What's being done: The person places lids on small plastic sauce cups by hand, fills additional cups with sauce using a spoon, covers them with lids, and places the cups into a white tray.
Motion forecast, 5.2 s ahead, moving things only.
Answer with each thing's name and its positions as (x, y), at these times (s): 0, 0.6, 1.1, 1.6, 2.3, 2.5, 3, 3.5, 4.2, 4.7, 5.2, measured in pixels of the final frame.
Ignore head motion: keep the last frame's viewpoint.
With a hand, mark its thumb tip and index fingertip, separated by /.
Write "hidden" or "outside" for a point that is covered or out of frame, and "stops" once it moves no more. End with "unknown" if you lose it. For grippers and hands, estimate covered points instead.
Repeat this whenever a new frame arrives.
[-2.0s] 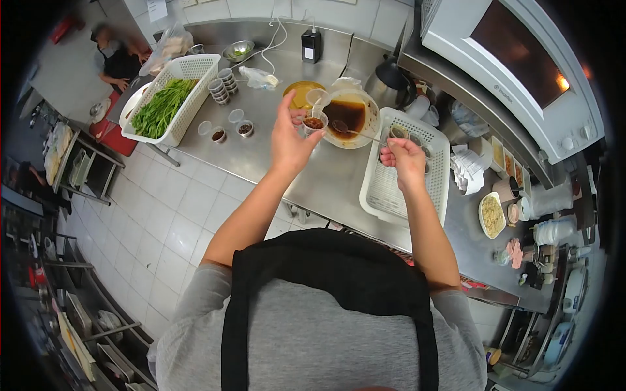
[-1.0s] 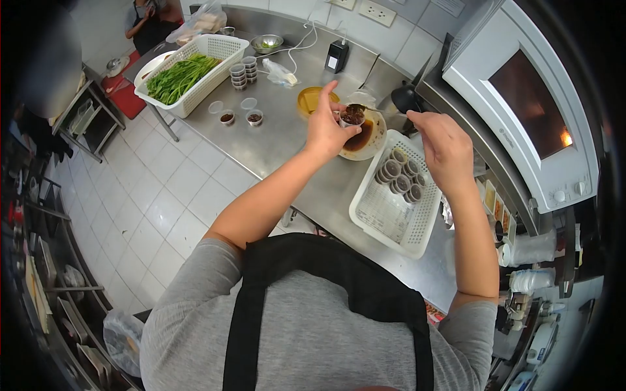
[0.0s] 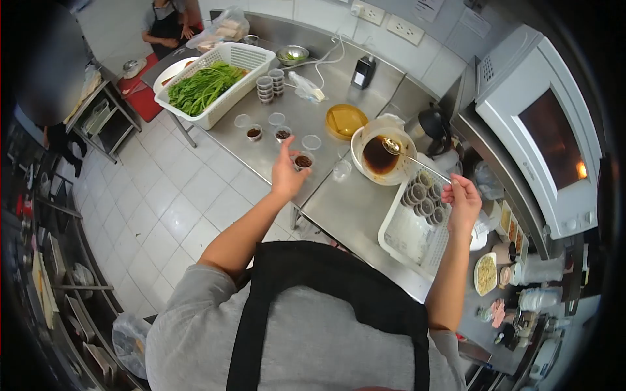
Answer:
metal spoon: (419, 162) (403, 155) (387, 160) (382, 151) (398, 164) (406, 170) (429, 154) (424, 158) (395, 159) (374, 166) (376, 158)
small plastic sauce cup with hinged lid: (302, 161) (312, 136) stops
small plastic sauce cup with hinged lid: (341, 171) (341, 171) (330, 170) (299, 174) (357, 156) (371, 165) (394, 155) (385, 150) (350, 140) (341, 134) (344, 138)
left hand: (309, 172)/(291, 138) (339, 182)/(352, 165) (329, 177)/(334, 159) (301, 177)/(292, 165) (365, 172)/(356, 131) (374, 178)/(370, 139) (398, 165)/(393, 118) (392, 163)/(373, 114) (357, 151)/(338, 103) (348, 148)/(329, 99) (350, 151)/(331, 104)
right hand: (455, 180)/(452, 175) (409, 160)/(413, 157) (393, 167)/(400, 164) (397, 161)/(399, 162) (423, 180)/(423, 179) (438, 184)/(438, 184) (469, 162)/(469, 160) (462, 179)/(463, 173) (399, 165)/(402, 162) (372, 167)/(378, 167) (381, 167)/(383, 168)

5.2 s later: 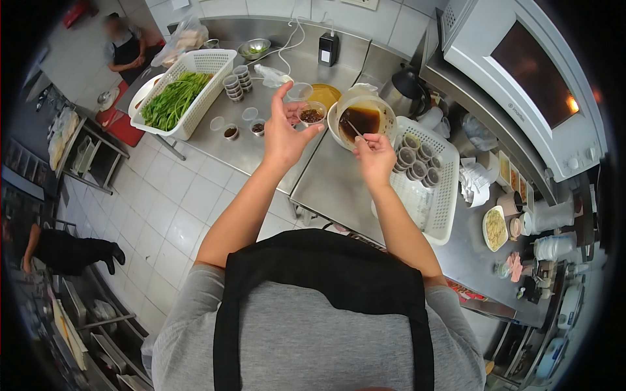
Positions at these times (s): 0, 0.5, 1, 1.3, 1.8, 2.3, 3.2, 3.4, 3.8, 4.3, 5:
metal spoon: (354, 129) (365, 126) (397, 128) (403, 117) (392, 111) (394, 127) (365, 150) stops
small plastic sauce cup with hinged lid: (311, 115) (330, 122) (350, 127) (363, 118) (356, 112) (321, 121) (273, 160) stops
left hand: (320, 127)/(289, 86) (339, 133)/(308, 91) (355, 139)/(337, 97) (367, 131)/(349, 84) (364, 125)/(334, 79) (331, 133)/(298, 88) (278, 173)/(266, 133) (277, 170)/(269, 137) (277, 161)/(276, 145) (253, 148)/(242, 137) (223, 136)/(222, 133)
right hand: (359, 137)/(362, 138) (387, 137)/(389, 138) (431, 140)/(432, 140) (444, 128)/(444, 127) (434, 135)/(432, 129) (415, 138)/(414, 136) (280, 156)/(283, 151) (283, 160)/(283, 153) (283, 159)/(290, 150) (283, 152)/(288, 142) (222, 140)/(227, 120)

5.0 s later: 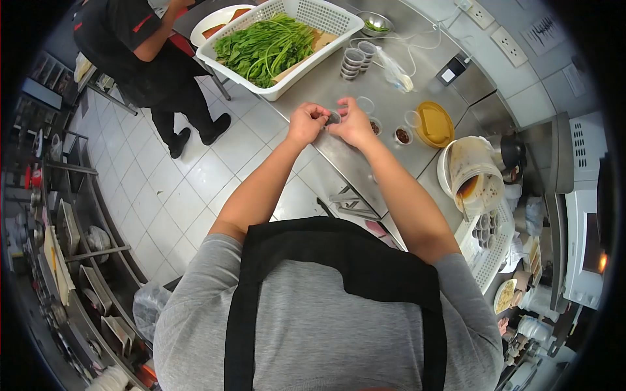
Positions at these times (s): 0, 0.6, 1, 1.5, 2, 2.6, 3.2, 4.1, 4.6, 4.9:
left hand: (326, 119)/(326, 114) (327, 121)/(322, 110) (359, 98)/(344, 90) (362, 125)/(360, 123) (365, 129)/(361, 118) (365, 130)/(359, 122) (416, 106)/(410, 119) (399, 138)/(397, 127) (396, 135)/(394, 129) (402, 130)/(400, 120)
right hand: (328, 126)/(340, 104) (330, 121)/(334, 115) (365, 137)/(381, 108) (368, 137)/(381, 121) (378, 131)/(378, 124) (370, 134)/(377, 124) (397, 142)/(414, 135) (402, 136)/(407, 133) stops

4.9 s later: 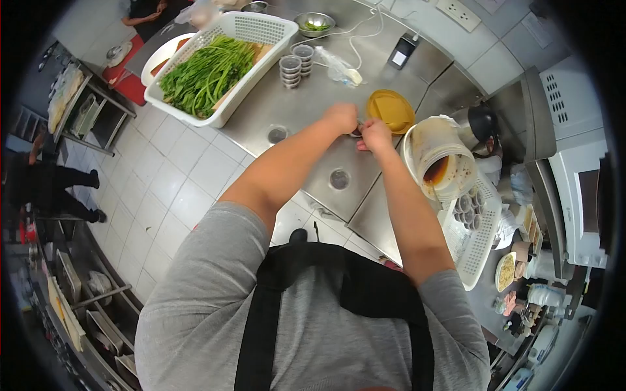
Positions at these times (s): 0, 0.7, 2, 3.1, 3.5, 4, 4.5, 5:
small plastic sauce cup with hinged lid: (356, 130) (346, 173) (361, 186) (496, 214) (494, 210) hidden hidden hidden
small plastic sauce cup with hinged lid: (278, 135) (312, 134) (348, 190) (468, 237) hidden hidden hidden hidden
small plastic sauce cup with hinged lid: hidden (317, 139) (346, 195) (464, 239) stops
left hand: (356, 127)/(352, 117) (316, 147)/(319, 124) (354, 204)/(360, 167) (465, 249)/(473, 231) (470, 254)/(475, 245) (479, 230)/(484, 220) (470, 227)/(479, 214) outside
right hand: (358, 128)/(362, 128) (338, 181)/(348, 170) (354, 209)/(372, 192) (489, 223)/(501, 216) (487, 217)/(497, 211) (492, 229)/(500, 227) (478, 241)/(486, 233) (468, 243)/(468, 240)

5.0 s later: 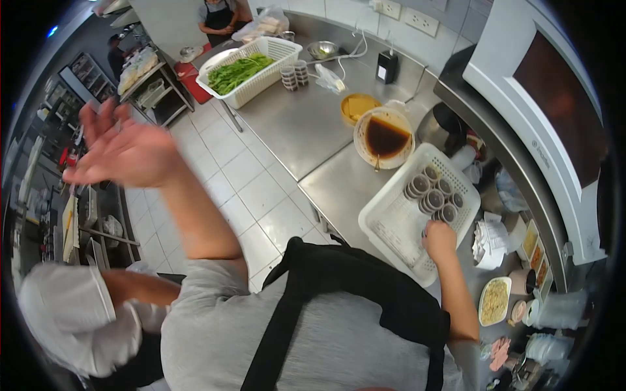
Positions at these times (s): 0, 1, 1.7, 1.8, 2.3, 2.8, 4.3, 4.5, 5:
stack of lidded sauce cups: (290, 77) (290, 78) (290, 95) (292, 106) (398, 201) (419, 208) (420, 218) stops
left hand: (123, 143)/(111, 109) (295, 93)/(281, 77) (293, 107)/(293, 97) (290, 121)/(294, 108) (392, 221)/(411, 200) (410, 229)/(427, 214) (401, 228)/(419, 208) (366, 206)/(378, 191) (307, 99)/(294, 84)
right hand: (430, 235)/(431, 232) (335, 164)/(344, 146) (287, 133)/(294, 111) (287, 133)/(295, 101) (405, 208)/(438, 171) unknown

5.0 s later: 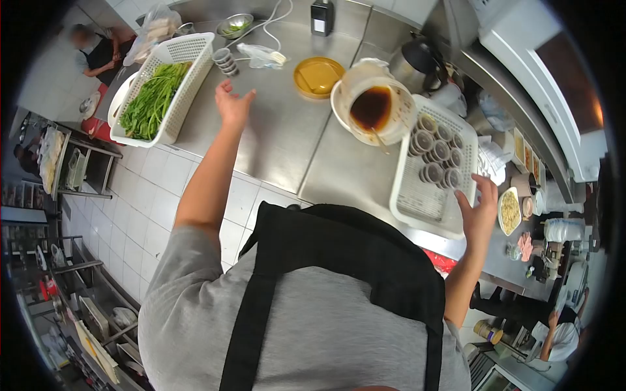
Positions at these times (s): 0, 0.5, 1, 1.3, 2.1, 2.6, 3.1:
stack of lidded sauce cups: (225, 63) (227, 62) (267, 146) (348, 169) (431, 169) (425, 175) hidden
left hand: (255, 93)/(229, 82) (239, 74)/(223, 64) (282, 164)/(278, 141) (348, 189)/(356, 156) (416, 178)/(425, 154) (410, 167)/(426, 147) (558, 237)/(553, 199)
right hand: (461, 194)/(475, 178) (352, 166)/(362, 145) (270, 161)/(268, 145) (407, 172)/(419, 163) (435, 179)/(438, 172) (427, 182)/(429, 177) (540, 305)/(570, 277)

